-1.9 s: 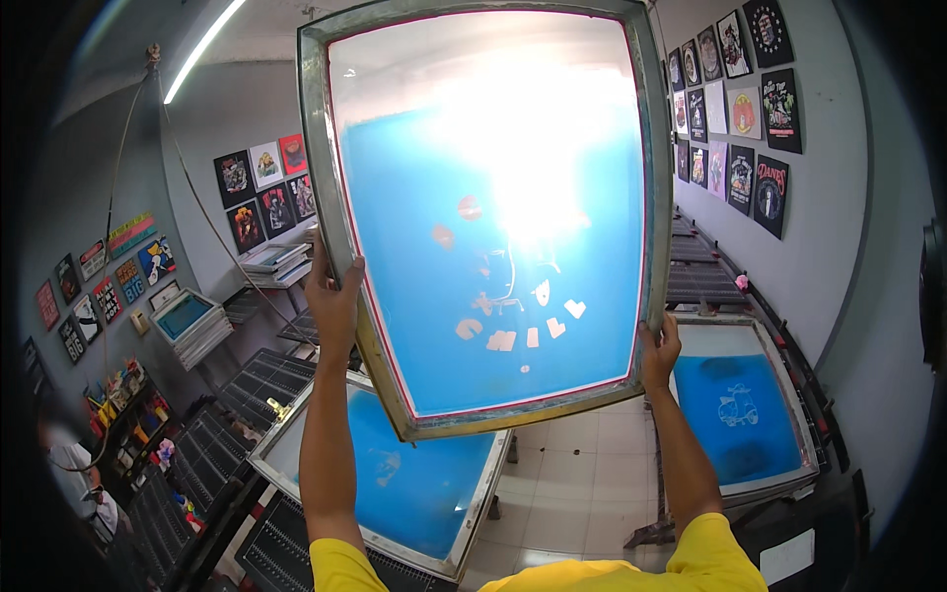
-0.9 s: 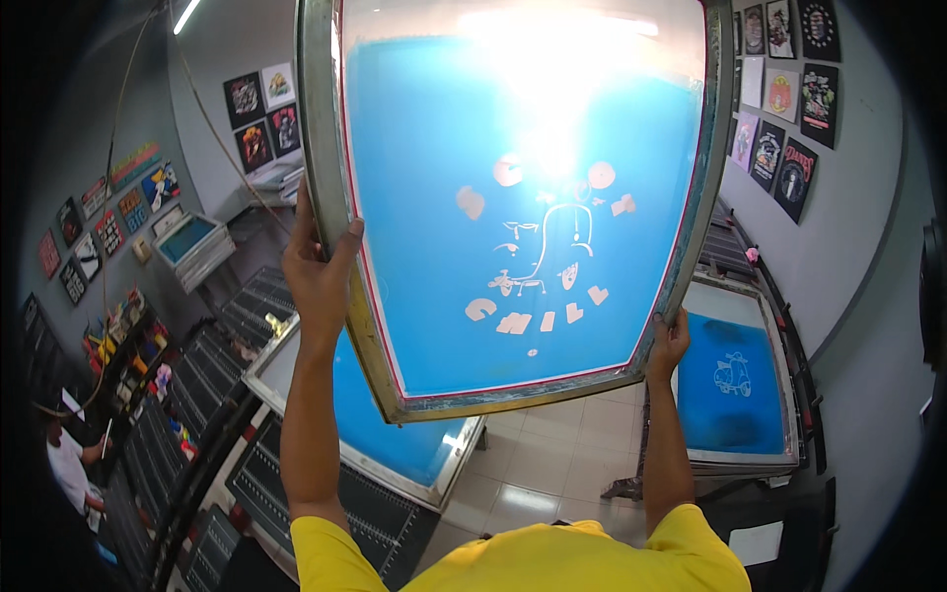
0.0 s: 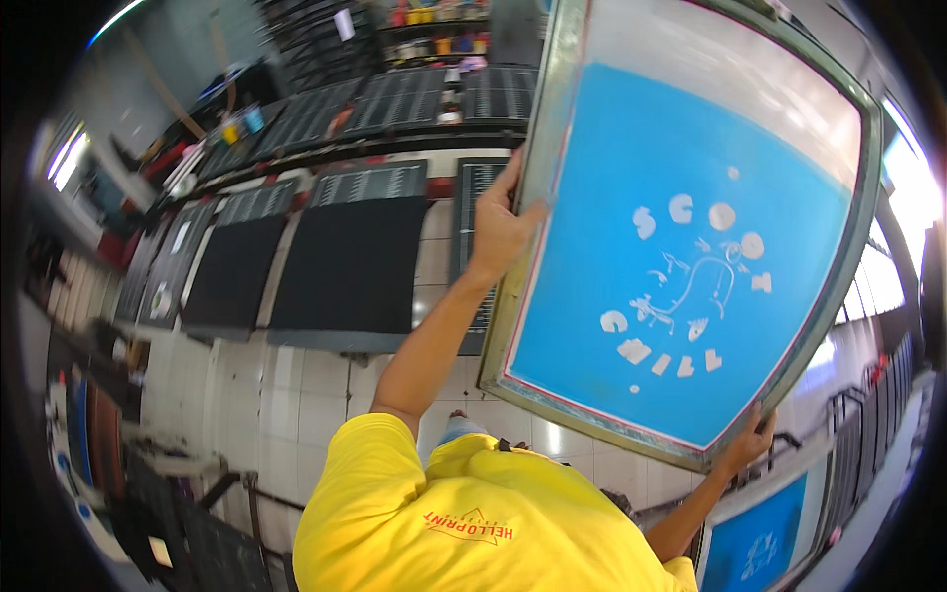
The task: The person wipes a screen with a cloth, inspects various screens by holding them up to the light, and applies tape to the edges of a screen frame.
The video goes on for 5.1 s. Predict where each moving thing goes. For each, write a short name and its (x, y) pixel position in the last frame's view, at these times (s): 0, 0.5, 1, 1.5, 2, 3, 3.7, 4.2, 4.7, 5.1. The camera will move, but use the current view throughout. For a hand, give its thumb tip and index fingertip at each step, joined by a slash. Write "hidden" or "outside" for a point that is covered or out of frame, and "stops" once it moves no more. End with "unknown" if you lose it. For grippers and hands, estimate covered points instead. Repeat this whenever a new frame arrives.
metal-framed blue screen with SCOOT CHILL lettering: (692, 237) (572, 238) (447, 293) (446, 281) (435, 280) (433, 284) (425, 284) (430, 282) (426, 282) (432, 273)
left hand: (548, 197)/(524, 148) (403, 247)/(379, 206) (342, 289)/(330, 265) (339, 276)/(335, 258) (333, 271)/(334, 254) (334, 270)/(332, 253) (299, 350)/(304, 367) (300, 350)/(307, 363) (297, 347)/(300, 360) (348, 387)/(344, 368)
right hand: (756, 405)/(765, 399) (710, 378)/(723, 363) (592, 359)/(610, 346) (563, 343)/(586, 333) (556, 336)/(579, 327) (569, 339)/(570, 333) (577, 369)/(573, 366) (573, 363)/(571, 365) (566, 356)/(564, 359) (577, 382)/(579, 374)

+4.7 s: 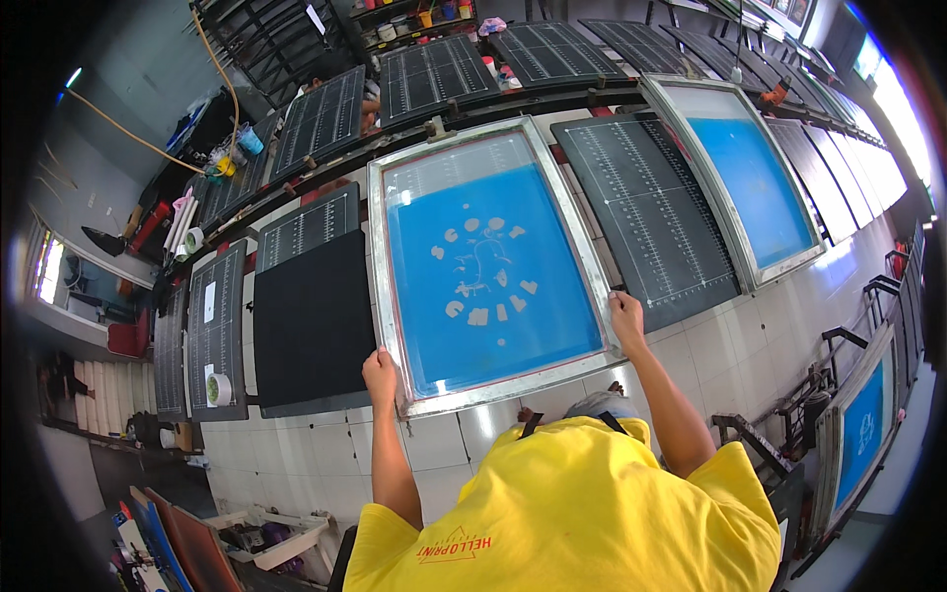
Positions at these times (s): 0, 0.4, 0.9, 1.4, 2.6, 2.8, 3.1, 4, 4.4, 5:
left hand: (382, 346)/(385, 357) (444, 364)/(437, 350) (486, 320)/(483, 309) (685, 271)/(682, 257) (731, 254)/(707, 228) (725, 255)/(702, 222) stops
right hand: (611, 294)/(610, 297) (626, 313)/(625, 306) (690, 294)/(687, 283) (795, 252)/(795, 243) (802, 211)/(808, 203) (782, 185)/(787, 168) (748, 163)/(751, 143) (739, 158)/(748, 139) (738, 158)/(746, 140) (758, 161)/(760, 146)

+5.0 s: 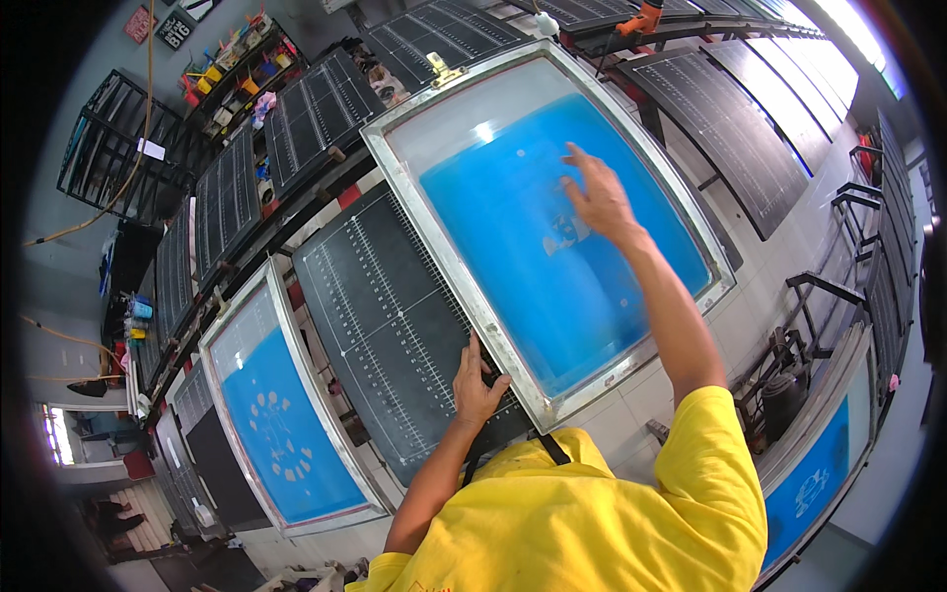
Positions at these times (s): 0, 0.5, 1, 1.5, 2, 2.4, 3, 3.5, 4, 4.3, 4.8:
red-backed blue screen with small scooter stencil: (547, 225) (556, 228) (562, 226) (531, 230) (405, 274) (316, 332) (200, 263) (410, 2) hidden hidden hidden
left hand: (515, 373)/(469, 331) (523, 369)/(476, 331) (530, 373)/(480, 331) (499, 385)/(458, 348) (375, 412)/(360, 400) (323, 476)/(328, 467) (230, 494)/(229, 464) (199, 426)/(197, 382) (353, 332)/(415, 236) (789, 259)/(794, 117) unknown
right hand: (572, 181)/(576, 148) (689, 222)/(703, 206) (691, 216)/(702, 205) (697, 209)/(710, 194) (608, 237)/(626, 212) (521, 273)/(533, 244) (558, 292)/(576, 244) (766, 331)/(800, 297) (852, 434)/(869, 421) unknown

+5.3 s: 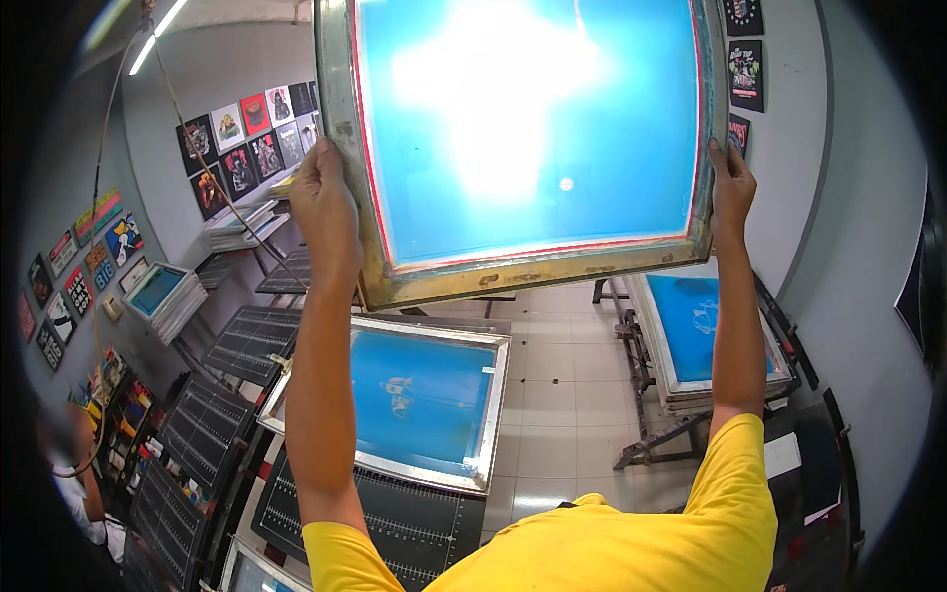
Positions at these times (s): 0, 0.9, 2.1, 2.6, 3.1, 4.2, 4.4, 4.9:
red-backed blue screen with small scooter stencil: (530, 89) (522, 164) (292, 364) outside outside stops
left hand: (323, 143)/(345, 138) (317, 239)/(335, 229) (330, 496)/(348, 475) (440, 568)/(439, 539) outside unknown
right hand: (712, 144)/(716, 139) (708, 191)/(713, 180) (449, 257)/(411, 263) (369, 478)/(371, 506) (347, 539)/(350, 560) (321, 591)/outside stops

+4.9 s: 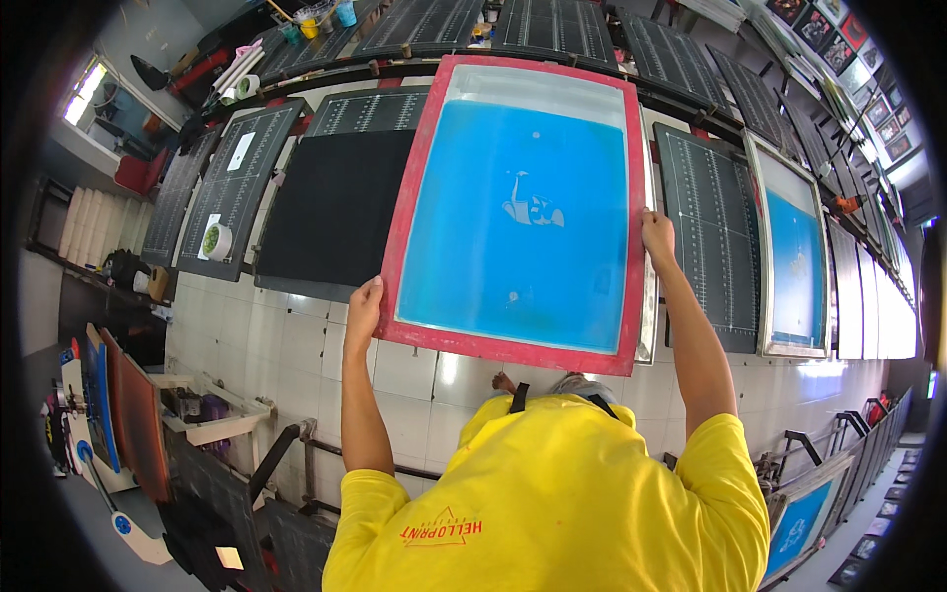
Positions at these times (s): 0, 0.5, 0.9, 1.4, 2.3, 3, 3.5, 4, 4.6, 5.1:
roll of clear tape with green-patterned core: (216, 241) (216, 241) (216, 241) (217, 240) (284, 264) (343, 281) (392, 335) (387, 288) (301, 342) (310, 221)
left hand: (378, 277)/(388, 279) (301, 302)/(310, 304) (234, 267)/(227, 262) (223, 256)/(220, 247) (315, 305)/(306, 291) (353, 325)/(349, 308) (379, 376)/(387, 350) (402, 347)/(382, 323) (314, 444)/(287, 407) (297, 235)/(300, 232)
right hand: (644, 209)/(642, 221) (674, 238)/(671, 227) (674, 260)/(671, 250) (502, 275)/(497, 265) (327, 304)/(313, 275) (373, 322)/(372, 305) (426, 344)/(430, 335) (501, 386)/(500, 388) (417, 587)/outside (582, 394)/(586, 403)

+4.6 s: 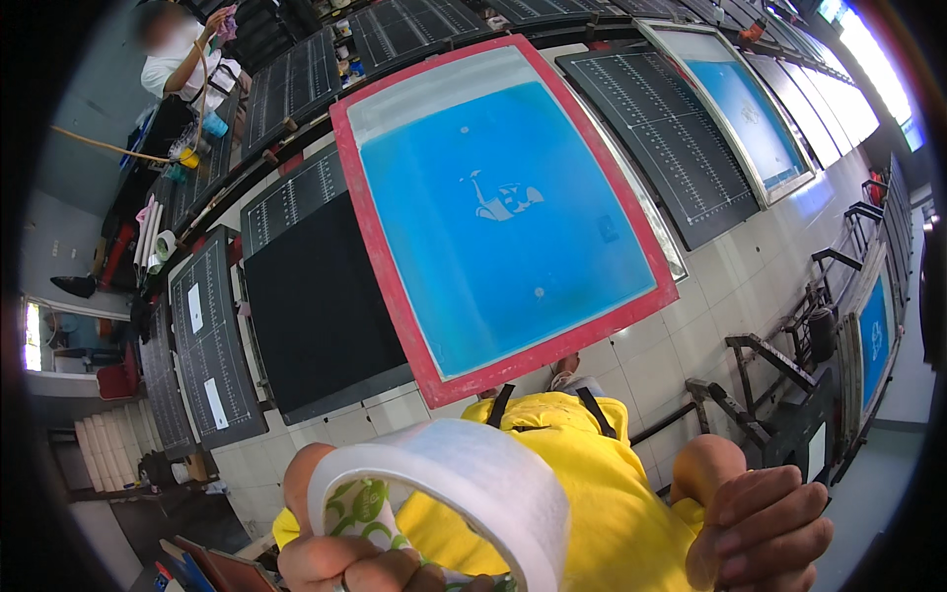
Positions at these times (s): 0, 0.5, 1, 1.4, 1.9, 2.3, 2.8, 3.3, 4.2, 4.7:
roll of clear tape with green-patterned core: (440, 511) (318, 353) (316, 382) (311, 382) (310, 382) (299, 386) (239, 397) (226, 402) (225, 413) (225, 413)
short piece of clear tape: hidden hidden (604, 233) (553, 242) (565, 240) (585, 243) (583, 242) (580, 241) hidden hidden
left hand: (517, 581)/(459, 568) (308, 369)/(308, 362) (313, 387)/(315, 389) (310, 388)/(311, 390) (310, 388)/(313, 391) (298, 392)/(301, 391) (227, 395)/(231, 395) (237, 403)/(228, 406) (375, 343)/(380, 331) (366, 328)/(381, 325)
right hand: outside (703, 353)/(722, 360) (601, 239)/(612, 234) (567, 233)/(583, 230) (557, 243)/(581, 226) (583, 236)/(612, 216) (566, 227)/(603, 201) (588, 238)/(620, 215) (651, 231)/(655, 233) (641, 228)/(636, 237)

